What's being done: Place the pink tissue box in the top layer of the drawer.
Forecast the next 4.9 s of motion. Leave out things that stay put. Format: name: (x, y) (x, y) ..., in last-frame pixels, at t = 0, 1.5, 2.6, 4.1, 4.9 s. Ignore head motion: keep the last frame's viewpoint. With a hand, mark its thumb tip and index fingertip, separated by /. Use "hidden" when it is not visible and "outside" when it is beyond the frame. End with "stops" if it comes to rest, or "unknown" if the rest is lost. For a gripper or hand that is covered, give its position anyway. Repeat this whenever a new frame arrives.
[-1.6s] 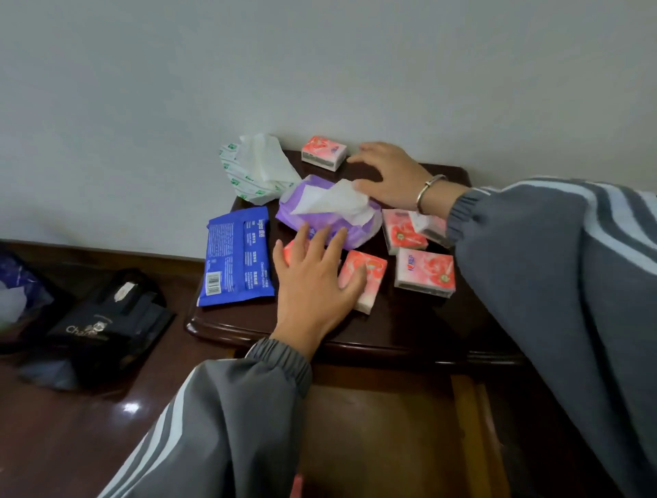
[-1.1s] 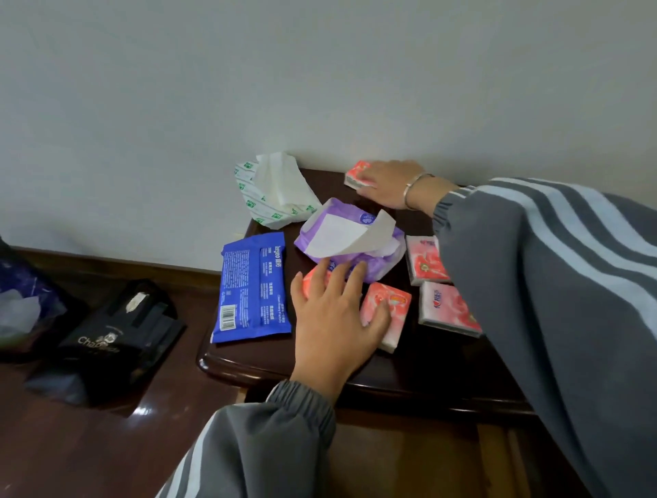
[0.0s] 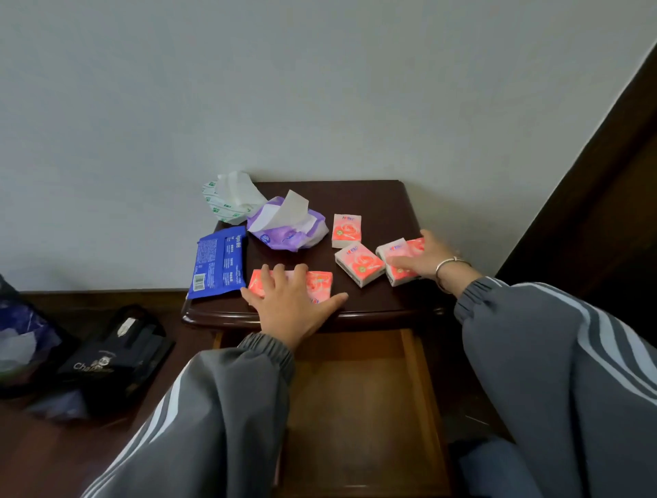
pink tissue pack: (413, 249) (354, 421) (330, 441) (379, 417) (336, 450)
pink tissue pack: (264, 283) (170, 403) (209, 457) stops
pink tissue pack: (313, 285) (224, 389) (258, 447) stops
pink tissue pack: (395, 264) (341, 439) (296, 431) hidden (298, 448)
left hand: (342, 291)/(304, 267) (237, 406)/(203, 375) (327, 453)/(316, 385) (353, 456)/(347, 439) (289, 428)/(289, 407)
right hand: (388, 259)/(421, 232) (333, 407)/(348, 402) (322, 424)/(312, 412) (370, 401)/(376, 385) (325, 428)/(329, 427)

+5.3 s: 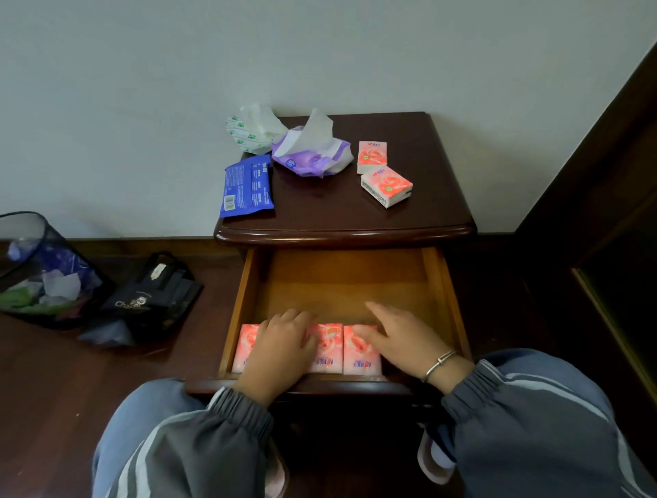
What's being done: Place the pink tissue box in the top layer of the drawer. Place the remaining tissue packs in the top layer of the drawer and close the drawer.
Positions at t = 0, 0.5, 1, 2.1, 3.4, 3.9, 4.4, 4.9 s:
pink tissue pack: (372, 156) (372, 156) (375, 154) (354, 206) (310, 291) (278, 307) hidden hidden
pink tissue pack: (386, 186) (384, 180) (421, 184) (415, 193) (305, 284) (265, 298) stops
left hand: (317, 327)/(318, 311) (313, 237)/(320, 226) (383, 159)/(367, 146) (371, 204)/(351, 196) (240, 320)/(227, 307) (235, 313)/(236, 309) (239, 308)/(240, 311) (267, 229)/(237, 207)
right hand: (354, 326)/(362, 301) (369, 212)/(374, 183) (416, 199)/(427, 182) (404, 204)/(417, 185) (310, 279)/(312, 261) (261, 286)/(271, 274) (262, 269)/(278, 276) (379, 234)/(387, 208)

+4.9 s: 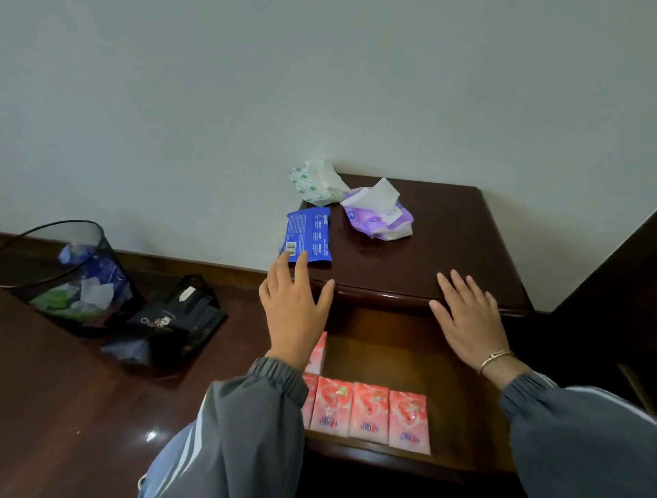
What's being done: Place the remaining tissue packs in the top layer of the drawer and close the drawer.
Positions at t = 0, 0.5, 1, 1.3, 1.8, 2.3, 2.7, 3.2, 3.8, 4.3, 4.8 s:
blue wipes pack: (307, 235) (309, 232) (309, 233) (306, 239) (368, 354) (359, 340) (354, 342) stops
purple tissue pack: (378, 215) (378, 215) (383, 215) (449, 234) (478, 350) (479, 353) (423, 352) (391, 341) (398, 345) stops
left hand: (328, 280)/(301, 255) (336, 253)/(313, 230) (329, 254)/(313, 234) (312, 260)/(304, 241) (364, 366)/(366, 342) (381, 371)/(367, 354) (349, 356)/(338, 337) (312, 355)/(289, 329) (313, 357)/(289, 328) (305, 272)/(296, 256) (339, 209)/(336, 184)
right hand: (434, 302)/(441, 276) (412, 266)/(424, 245) (398, 231)/(393, 228) (462, 263)/(456, 256) (500, 374)/(493, 360) (499, 384)/(493, 370) (434, 373)/(437, 367) (392, 361)/(393, 340) (395, 374)/(390, 359) (453, 264)/(462, 237) (426, 254)/(436, 235)

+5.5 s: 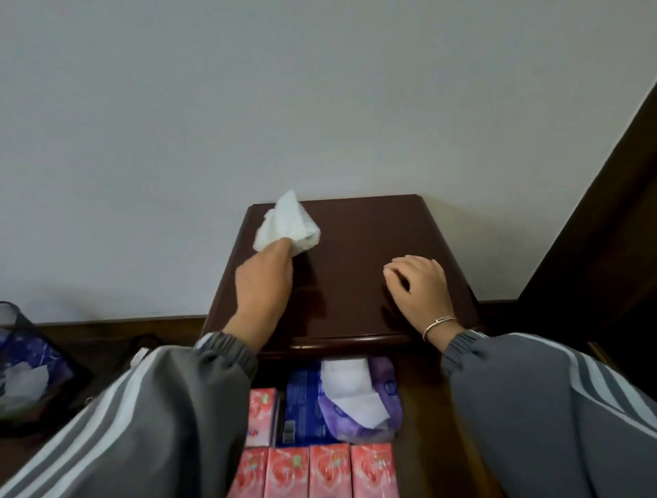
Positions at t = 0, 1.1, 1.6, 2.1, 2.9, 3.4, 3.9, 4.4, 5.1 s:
white and green tissue pack: (287, 227) (428, 430) (425, 434) (428, 430) (423, 414) hidden hidden hidden hidden
wooden drawer: (354, 436) (354, 436) (354, 436) (354, 436) (350, 410) (351, 362) (347, 357) stops
wooden drawer with green and blue packs: hidden hidden hidden hidden (351, 472) (351, 472) (351, 472) (350, 473) (351, 425)
left hand: (283, 252)/(283, 256) (232, 475)/(215, 454) (233, 479)/(225, 459) (233, 476)/(226, 457) outside/(244, 386) (280, 372)/(262, 322) (280, 369)/(265, 323) outside (249, 482)/(295, 491)
right hand: (387, 270)/(385, 268) (452, 436)/(451, 400) (428, 453)/(452, 487) (392, 459)/(400, 449) outside/(471, 375) (431, 376)/(441, 320) (421, 370)/(438, 321) outside (469, 453)/(420, 477)

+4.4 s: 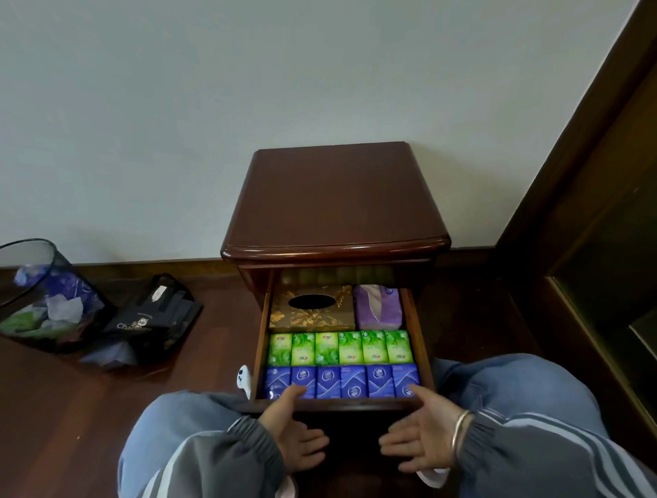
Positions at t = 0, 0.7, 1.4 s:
wooden drawer with green and blue packs: (339, 347) (341, 320) (339, 296)
left hand: (312, 391)/(316, 428) (263, 348)/(298, 363) (270, 301)/(299, 296)
right hand: (406, 386)/(389, 431) (428, 333)/(392, 355) (410, 293)/(381, 294)

